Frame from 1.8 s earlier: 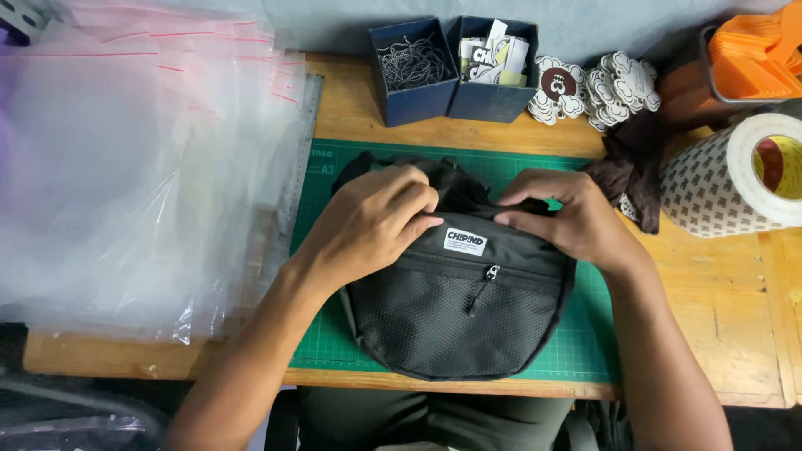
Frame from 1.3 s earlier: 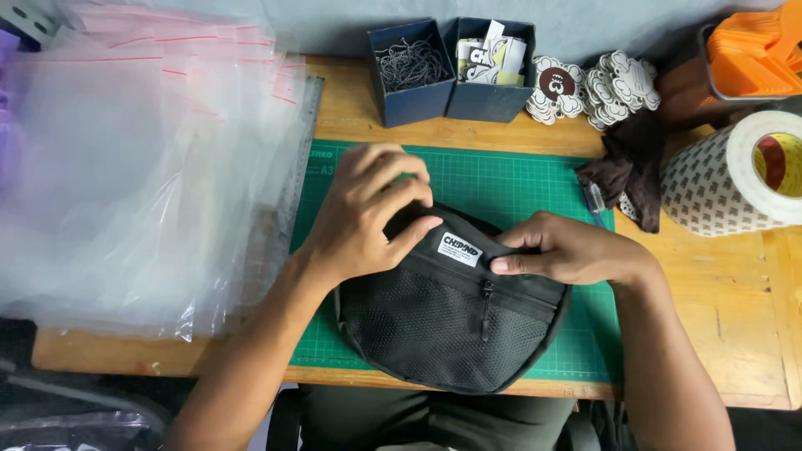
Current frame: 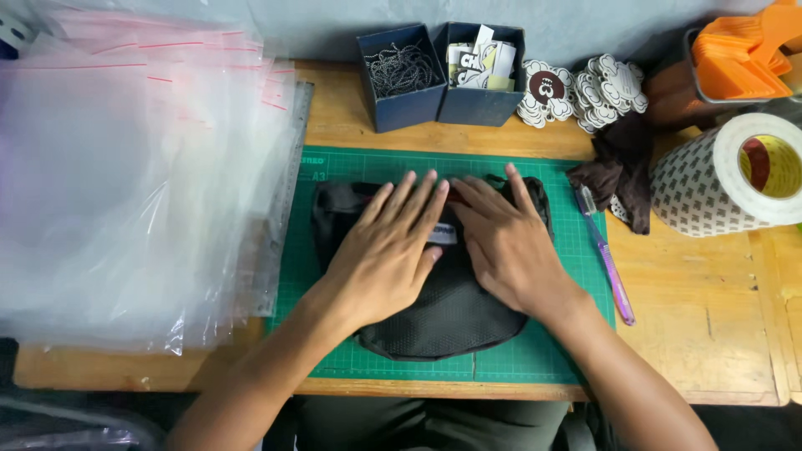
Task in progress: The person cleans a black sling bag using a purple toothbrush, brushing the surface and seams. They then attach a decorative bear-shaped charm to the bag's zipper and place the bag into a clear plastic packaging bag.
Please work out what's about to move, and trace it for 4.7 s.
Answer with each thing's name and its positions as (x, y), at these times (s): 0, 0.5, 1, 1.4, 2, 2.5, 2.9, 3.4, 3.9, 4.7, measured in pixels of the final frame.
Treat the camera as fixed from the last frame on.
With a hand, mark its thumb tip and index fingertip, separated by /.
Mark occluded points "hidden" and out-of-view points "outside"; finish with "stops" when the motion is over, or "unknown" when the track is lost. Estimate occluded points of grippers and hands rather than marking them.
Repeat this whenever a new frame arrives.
left hand: (436, 253)/(445, 186) (448, 230)/(429, 166) (456, 245)/(460, 180) (515, 204)/(522, 196) (505, 185)/(506, 178) (517, 194)/(502, 189) (510, 186)/(504, 183) (506, 186)/(501, 186) (504, 186)/(495, 181) (502, 187)/(492, 180)
right hand: (465, 235)/(449, 211) (442, 213)/(438, 166) (513, 180)/(512, 168) (532, 194)/(538, 179) (529, 192)/(531, 183) (523, 193)/(523, 184) (518, 192)/(521, 182) (520, 190)/(521, 184) (520, 192)/(519, 183) (525, 180)/(525, 177)

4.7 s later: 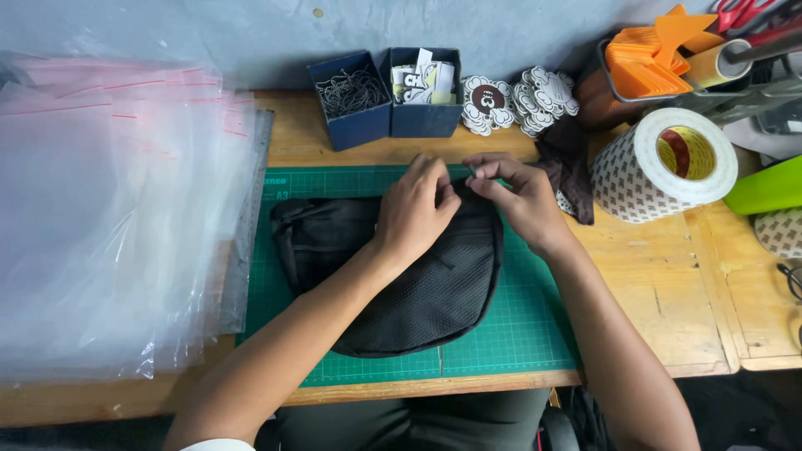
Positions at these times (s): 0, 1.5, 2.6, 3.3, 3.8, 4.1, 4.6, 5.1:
thin tag string: hidden hidden (345, 15) (468, 161) stops
left hand: (450, 192)/(441, 187) (464, 177)/(455, 174) (463, 172)/(454, 173) (454, 171)/(447, 176) (454, 174)/(451, 178) (458, 175)/(455, 177) (463, 179)/(451, 182) (464, 179)/(458, 178)
right hand: (471, 184)/(471, 182) (414, 107)/(417, 104) (374, 3)/(375, 0) (489, 166)/(488, 162) stops

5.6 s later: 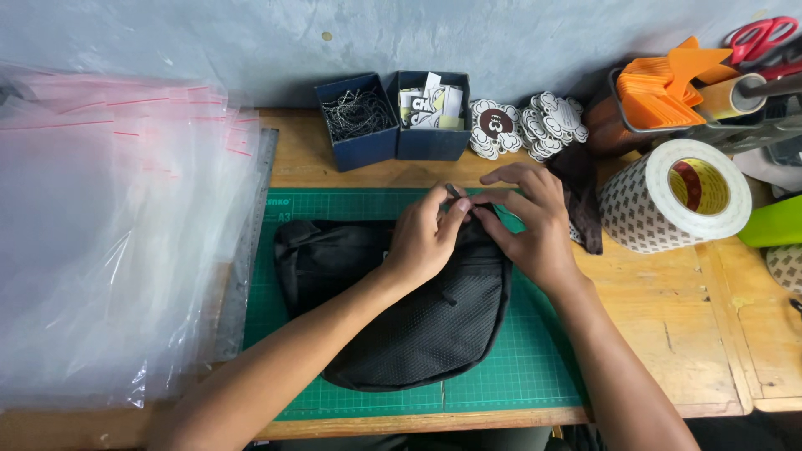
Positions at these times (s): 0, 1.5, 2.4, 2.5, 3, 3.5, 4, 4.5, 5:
left hand: (466, 203)/(466, 200) (466, 200)/(467, 200) (471, 200)/(468, 200) (469, 200)/(466, 200) (463, 214)/(468, 195) (446, 196)/(443, 166) (440, 190)/(439, 166) (441, 187)/(439, 168) (476, 212)/(473, 183)
right hand: (477, 207)/(474, 199) (483, 215)/(478, 204) (475, 214)/(472, 197) (476, 214)/(471, 197) (478, 216)/(476, 198) (486, 217)/(483, 202) (501, 236)/(501, 212) (532, 186)/(538, 176) (479, 213)/(478, 209)

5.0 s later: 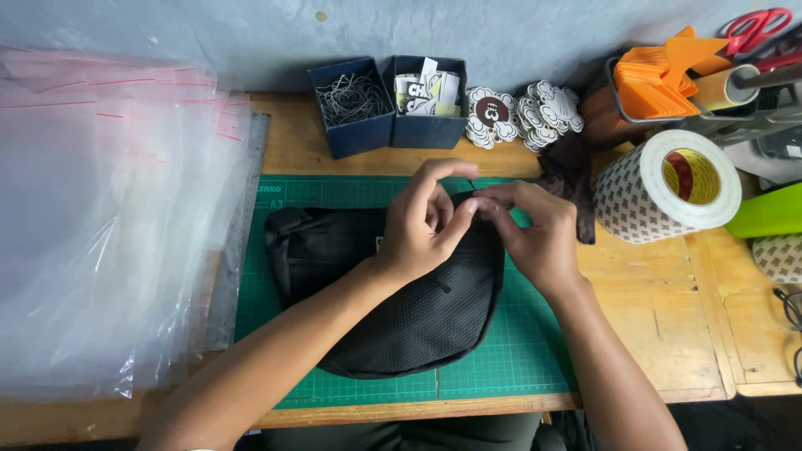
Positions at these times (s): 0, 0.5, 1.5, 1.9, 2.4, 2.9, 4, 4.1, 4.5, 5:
thin tag string: (478, 186) (495, 184) (495, 198) (496, 199) hidden hidden hidden hidden hidden hidden
bear-shaped tag: hidden hidden (557, 112) (562, 112) (563, 180) (510, 207) (507, 209) (506, 209) (496, 207) (502, 204)
left hand: (473, 200)/(470, 170) (485, 200)/(483, 198) (494, 204)/(491, 200) (495, 206)/(491, 204) (493, 203)/(492, 198) (485, 198)/(482, 191) (481, 204)/(485, 191) (481, 203)/(484, 192) (478, 196)/(478, 186) (482, 198)/(484, 191)
right hand: (475, 201)/(474, 197) (519, 162)/(516, 169) (564, 127)/(562, 121) (574, 132)/(576, 129) (588, 140)/(581, 128) (504, 181)/(495, 169) (496, 189)/(496, 179) (499, 185)/(495, 180) (487, 196)/(489, 190) (483, 192)/(484, 186)

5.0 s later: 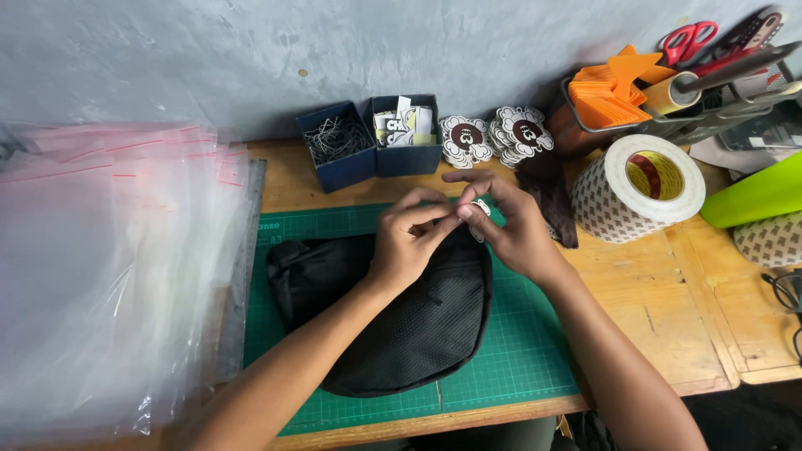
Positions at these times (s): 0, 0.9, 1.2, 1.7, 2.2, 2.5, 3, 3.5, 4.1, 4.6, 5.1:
bear-shaped tag: (477, 218) (473, 224) (473, 225) (467, 223) (470, 215) (468, 216) (463, 213) (459, 216) (458, 217) (465, 219) (484, 207)
left hand: (459, 215)/(461, 209) (456, 210)/(464, 210) (466, 226)/(463, 201) (449, 224)/(445, 227) (454, 207)/(452, 195) (457, 214)/(454, 200) (445, 225)/(460, 206) (449, 213)/(447, 205) (445, 215)/(443, 214) (442, 215)/(442, 207) (453, 230)/(452, 211)
right hand: (457, 209)/(458, 204) (460, 206)/(462, 205) (462, 202)/(466, 205) (455, 208)/(461, 207) (465, 209)/(469, 211) (460, 207)/(463, 213) (459, 205)/(459, 207) (458, 210)/(454, 213) (454, 214)/(454, 218) (450, 210)/(452, 206) (467, 201)/(476, 199)

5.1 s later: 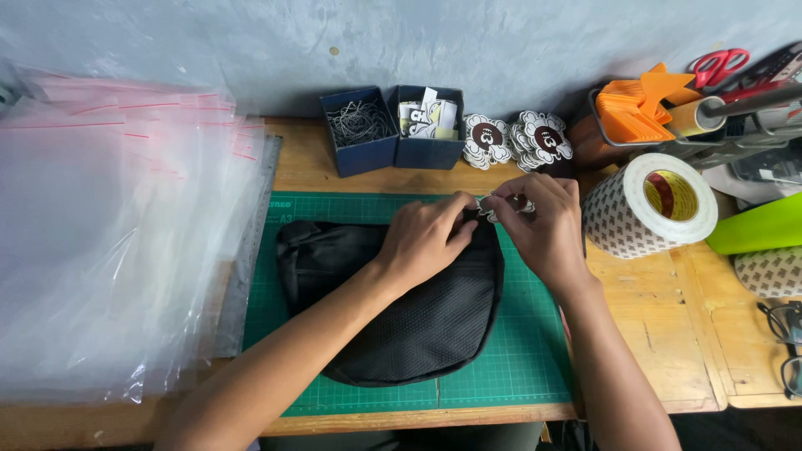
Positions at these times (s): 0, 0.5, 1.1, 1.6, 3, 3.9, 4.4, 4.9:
bear-shaped tag: (508, 207) (487, 205) (500, 232) (464, 262) hidden (477, 242) stops
clear plastic zip bag: hidden hidden hidden hidden hidden (161, 231) (308, 236) (322, 258)
left hand: (472, 227)/(473, 208) (453, 219)/(456, 211) (378, 252)/(375, 222) (365, 228)/(361, 221) (192, 211)/(183, 211) (167, 228)/(164, 218) (166, 231)/(162, 223) (254, 221)/(250, 214)
right hand: (490, 199)/(500, 198) (487, 217)/(485, 184) (516, 214)/(508, 202) (470, 265)/(467, 222) (353, 228)/(355, 223) (190, 198)/(200, 205) (346, 234)/(365, 201) (387, 263)/(376, 235)

